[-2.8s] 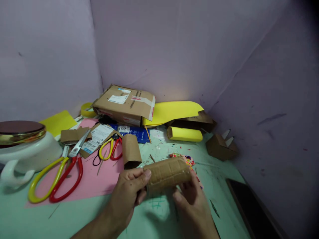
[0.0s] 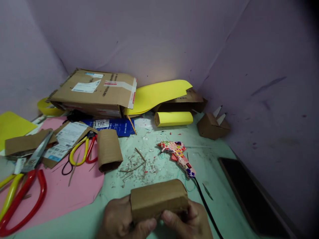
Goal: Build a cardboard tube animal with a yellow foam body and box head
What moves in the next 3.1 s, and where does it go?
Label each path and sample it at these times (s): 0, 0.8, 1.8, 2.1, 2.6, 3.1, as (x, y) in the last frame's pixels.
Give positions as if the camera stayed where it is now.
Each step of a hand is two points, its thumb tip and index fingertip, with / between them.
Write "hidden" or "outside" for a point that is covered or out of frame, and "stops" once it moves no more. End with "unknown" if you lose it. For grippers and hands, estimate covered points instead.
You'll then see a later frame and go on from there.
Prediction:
brown cardboard tube: (159, 200) (151, 192) (164, 188) (164, 160) (154, 157) (150, 159)
shorter brown cardboard tube: (109, 150) (109, 150) (109, 150) (109, 150) (112, 154) (126, 162)
left hand: (154, 213)/(161, 212) (148, 192)/(148, 189) (147, 180)/(148, 205) (111, 156)/(109, 152) (120, 159)/(106, 134) (143, 178)/(132, 147)

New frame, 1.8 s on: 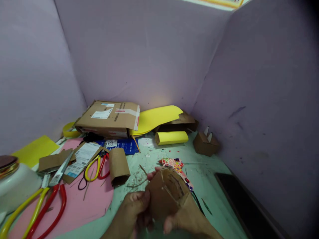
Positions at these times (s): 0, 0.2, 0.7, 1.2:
brown cardboard tube: (166, 194) (165, 172) (157, 171) (155, 173)
shorter brown cardboard tube: (119, 166) (119, 166) (123, 169) (135, 176)
left hand: (153, 188)/(154, 214) (126, 168)/(123, 166) (131, 172)/(119, 152) (150, 187)/(139, 163)
right hand: (162, 232)/(157, 169) (150, 185)/(158, 158) (144, 185)/(154, 157) (141, 192)/(151, 159)

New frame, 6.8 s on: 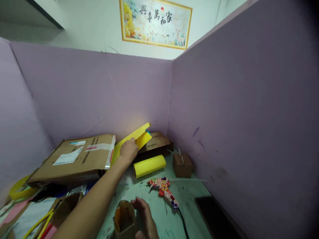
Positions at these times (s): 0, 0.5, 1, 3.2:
long notched yellow foam sheet: (132, 139) (141, 124) (56, 210) (47, 176)
squarish yellow foam sheet: hidden hidden (56, 152) (92, 145)
left hand: (138, 146)/(135, 143) (121, 135)/(122, 132) outside (29, 208)/(39, 195)
right hand: (138, 236)/(136, 200) (145, 214)/(140, 196) (154, 202)/(148, 195) outside/(114, 206)

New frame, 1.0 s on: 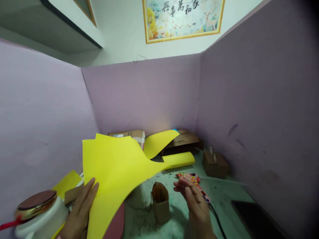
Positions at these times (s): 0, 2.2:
brown cardboard tube: (160, 202) (157, 195)
long notched yellow foam sheet: (115, 176) (107, 154)
squarish yellow foam sheet: (114, 137) (130, 136)
left hand: (93, 193)/(85, 176) (101, 171)/(104, 165)
right hand: (186, 186)/(179, 181) (152, 213)/(150, 184)

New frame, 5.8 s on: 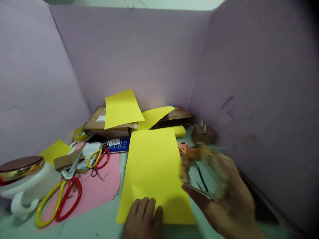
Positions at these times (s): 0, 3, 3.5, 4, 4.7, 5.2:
brown cardboard tube: (203, 173) (179, 201) (177, 201) (174, 198) (175, 196) (178, 195)
long notched yellow foam sheet: (154, 176) (155, 163) stops
right hand: (187, 188)/(200, 154) (204, 223)/(193, 206) (200, 213)/(197, 214) (198, 207)/(198, 214) (183, 223)/(190, 206) (187, 211)/(194, 208)

